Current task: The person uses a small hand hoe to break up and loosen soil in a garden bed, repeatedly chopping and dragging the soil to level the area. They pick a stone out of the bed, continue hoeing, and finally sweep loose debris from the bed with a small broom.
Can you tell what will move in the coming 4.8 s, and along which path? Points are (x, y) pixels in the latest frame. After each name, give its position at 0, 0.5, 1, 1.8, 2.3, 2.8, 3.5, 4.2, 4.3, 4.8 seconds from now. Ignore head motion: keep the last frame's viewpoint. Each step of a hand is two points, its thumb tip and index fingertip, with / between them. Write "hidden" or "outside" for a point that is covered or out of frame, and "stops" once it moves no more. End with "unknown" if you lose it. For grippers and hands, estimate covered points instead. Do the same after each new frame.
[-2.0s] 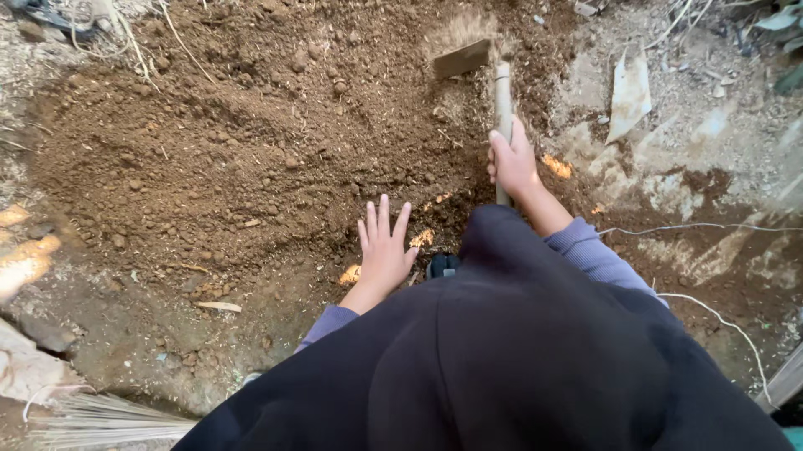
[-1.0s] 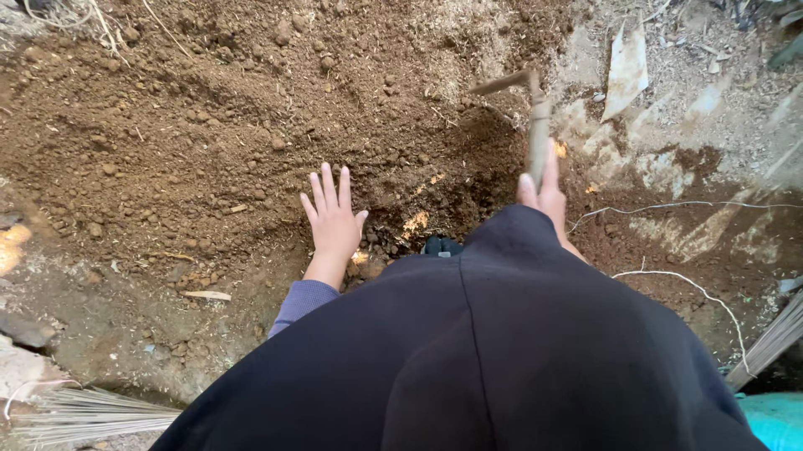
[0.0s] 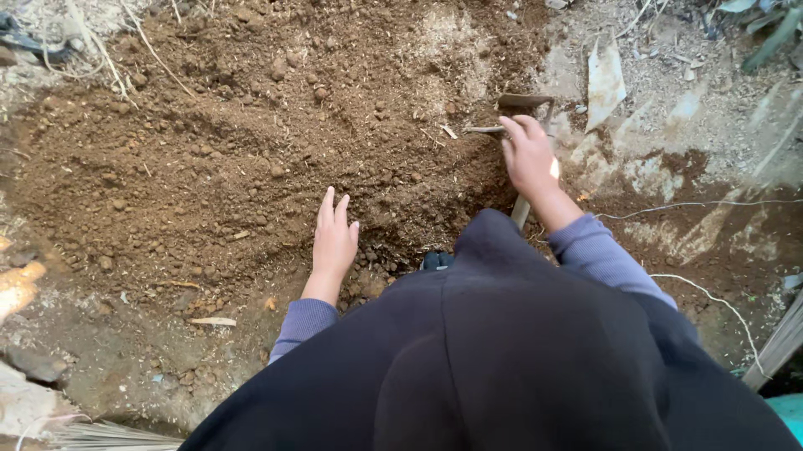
small hand hoe with wooden handle: (542, 132) (542, 132) (542, 132) (495, 121) (447, 123) (411, 100) (368, 82) (351, 92) (356, 111) (444, 117)
left hand: (356, 224)/(344, 197) (345, 212)/(338, 190) (337, 213)/(327, 192) (340, 209)/(339, 201) (333, 202)/(338, 201) (319, 192)/(330, 195) (325, 206)/(307, 187) (300, 208)/(281, 190) (288, 201)/(269, 182) (326, 163)/(296, 118)
right hand: (507, 143)/(508, 121) (635, 62)/(631, 47) (520, 158)/(558, 132) (487, 148)/(502, 120) (451, 155)/(458, 126) (418, 127)/(425, 104) (374, 106)/(377, 85) (363, 127)/(367, 101) (367, 137)/(369, 110) (437, 148)/(454, 121)

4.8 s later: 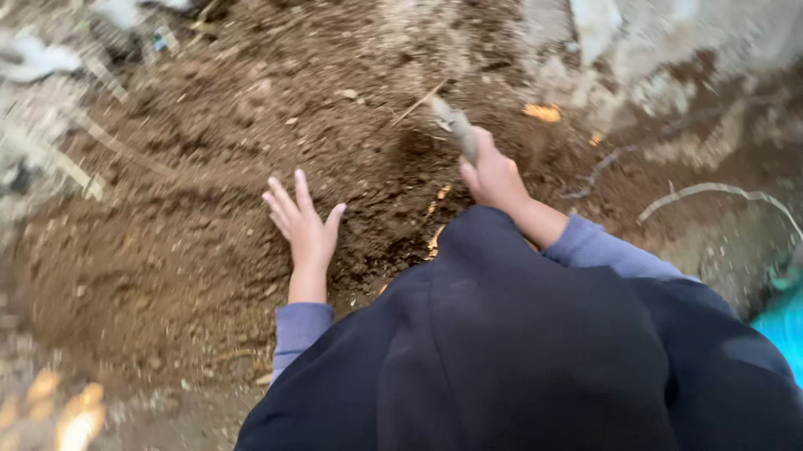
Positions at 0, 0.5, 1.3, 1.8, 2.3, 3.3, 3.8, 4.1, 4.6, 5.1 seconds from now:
small hand hoe with wooden handle: (457, 125) (568, 160) (719, 265) (605, 246) (677, 193) (641, 213) (626, 159) (533, 186) (529, 128) (510, 92)
thick white string: (734, 190) (734, 190) (734, 190) (689, 184) (590, 210) (634, 188) stops
long thin grey string: (671, 129) (671, 129) (671, 129) (671, 129) (660, 174) (702, 168) (717, 123) (698, 129) (722, 90) (709, 67)
left hand: (344, 209)/(298, 174) (333, 227)/(292, 182) (323, 225)/(280, 174) (336, 220)/(296, 169) (343, 223)/(302, 171) (349, 225)/(312, 175) (353, 220)/(315, 171) (355, 218)/(315, 170) (352, 214)/(313, 168) (351, 211)/(312, 166)
right hand: (460, 161)/(469, 127) (554, 196)/(582, 172) (707, 257)/(699, 264) (583, 255)/(576, 248) (655, 195)/(653, 191) (603, 236)/(619, 226) (592, 174)/(592, 168) (511, 217)/(523, 198) (511, 153)/(510, 147) (493, 122)/(501, 106)

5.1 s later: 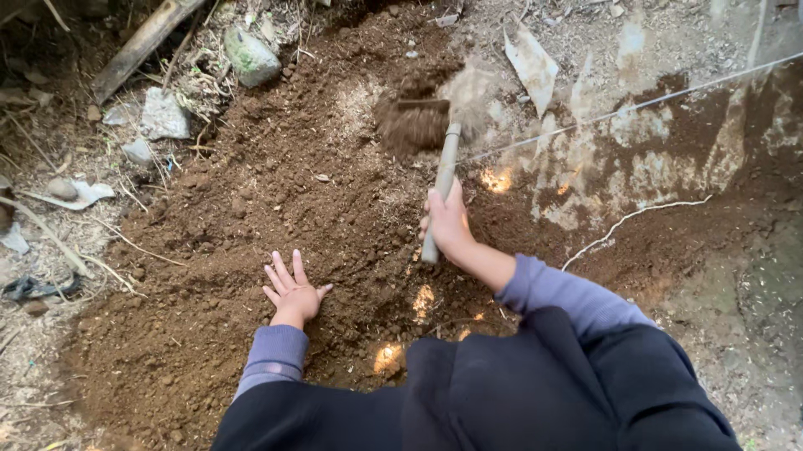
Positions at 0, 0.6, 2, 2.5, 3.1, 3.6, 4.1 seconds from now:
small hand hoe with wooden handle: (447, 160) (428, 86) (443, 185) (513, 229) (561, 283) (689, 251) (689, 260)
long thin grey string: (640, 105) (643, 122) stops
left hand: (332, 285)/(292, 248) (331, 284)/(292, 249) (331, 287)/(290, 250) (331, 293)/(289, 255) (327, 298)/(285, 260) stops
right hand: (432, 191)/(444, 173) (409, 122)/(429, 100) (428, 223)/(443, 202) (491, 258)/(505, 236) (521, 298)/(535, 281) (639, 284)/(663, 271) (582, 312)/(581, 303)

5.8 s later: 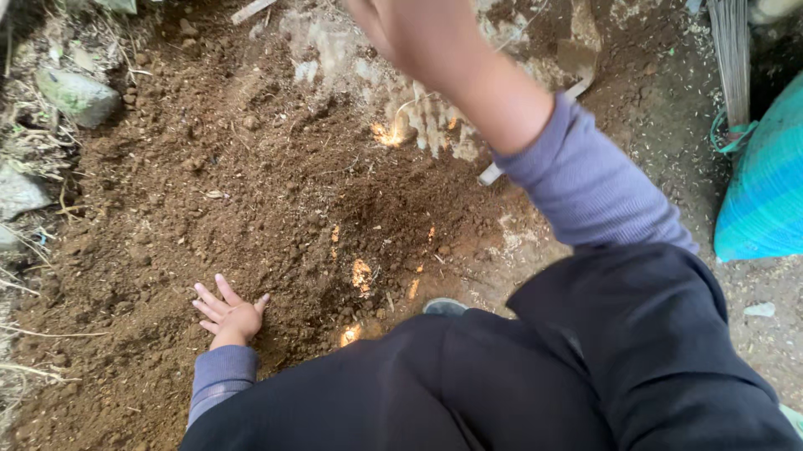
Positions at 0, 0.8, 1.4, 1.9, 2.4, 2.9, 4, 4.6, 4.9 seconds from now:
small hand hoe with wooden handle: (571, 94) (571, 94) (560, 102) (520, 99) (512, 47) (462, 66) (369, 39) (336, 12) outside
right hand: (380, 49)/(370, 57) (540, 127)/(564, 120) (537, 140)/(581, 98) (519, 140)/(554, 87) (504, 110)/(524, 53) (476, 118)/(476, 65) (403, 90)/(379, 37) (377, 55)/outside (442, 16)/outside

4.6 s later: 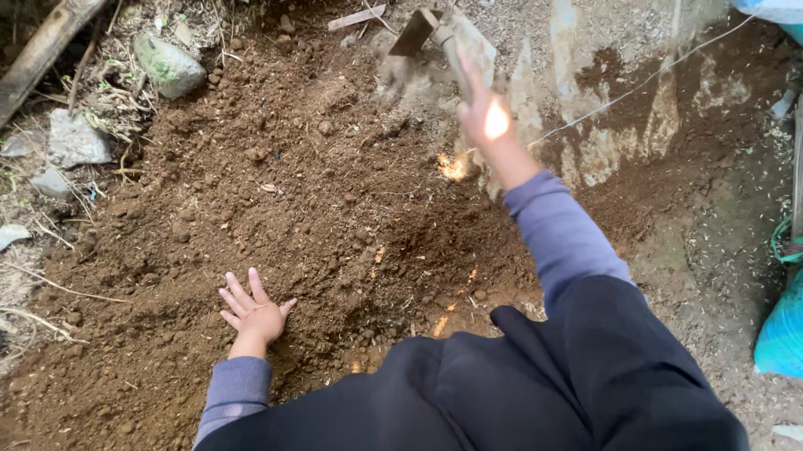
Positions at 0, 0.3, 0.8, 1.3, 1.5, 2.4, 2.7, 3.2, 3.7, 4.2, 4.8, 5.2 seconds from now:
small hand hoe with wooden handle: (454, 56) (553, 13) (609, 25) (574, 97) (579, 100) (467, 108) (291, 109) (240, 264) (211, 291) (185, 281) (189, 281) (211, 319)
left hand: (295, 300)/(247, 267) (295, 299)/(248, 267) (293, 300)/(247, 268) (248, 330)/(220, 292) (199, 367)/(177, 324) (211, 426)/(184, 395) (210, 424)/(159, 393) (213, 439)/(159, 409) (216, 437)/(160, 412) (216, 441)/(162, 414) (213, 440)/(159, 414) (218, 437)/(166, 411)
right hand: (472, 101)/(468, 41) (541, 77)/(561, 19) (576, 95)/(614, 34) (556, 130)/(599, 72) (549, 144)/(597, 89) (446, 152)/(476, 91) (300, 162)/(290, 89) (261, 288)/(226, 243) (245, 312)/(202, 275) (237, 317)/(196, 274) (238, 323)/(194, 282) (265, 354)/(219, 312)

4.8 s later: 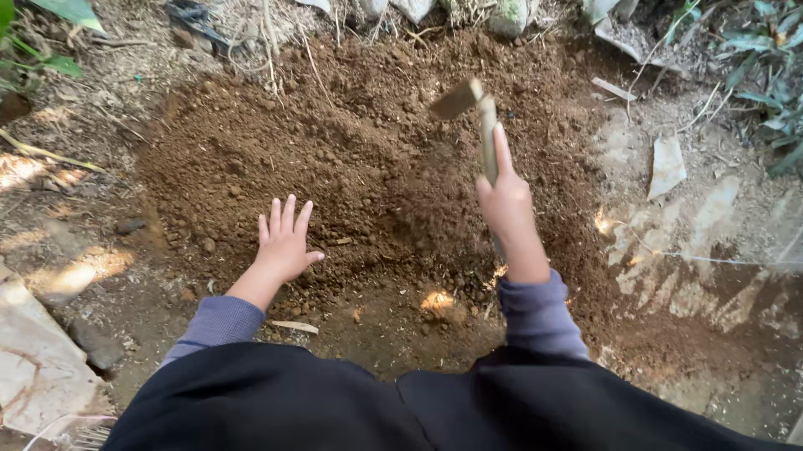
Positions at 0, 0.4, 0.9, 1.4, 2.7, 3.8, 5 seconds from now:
small hand hoe with wooden handle: (488, 128) (464, 164) (456, 161) (461, 174) (531, 120) (536, 146) (537, 130)
left hand: (323, 254)/(308, 200) (324, 256)/(309, 203) (328, 256)/(314, 201) (322, 255)/(306, 200) (330, 244)/(308, 193) (449, 251)/(447, 185) (426, 385)/(415, 329)
right hand: (479, 182)/(497, 131) (473, 217)/(483, 163) (471, 195)/(472, 141) (474, 213)/(469, 162) (499, 182)/(537, 145) (526, 193)/(549, 147) (535, 180)/(555, 134)

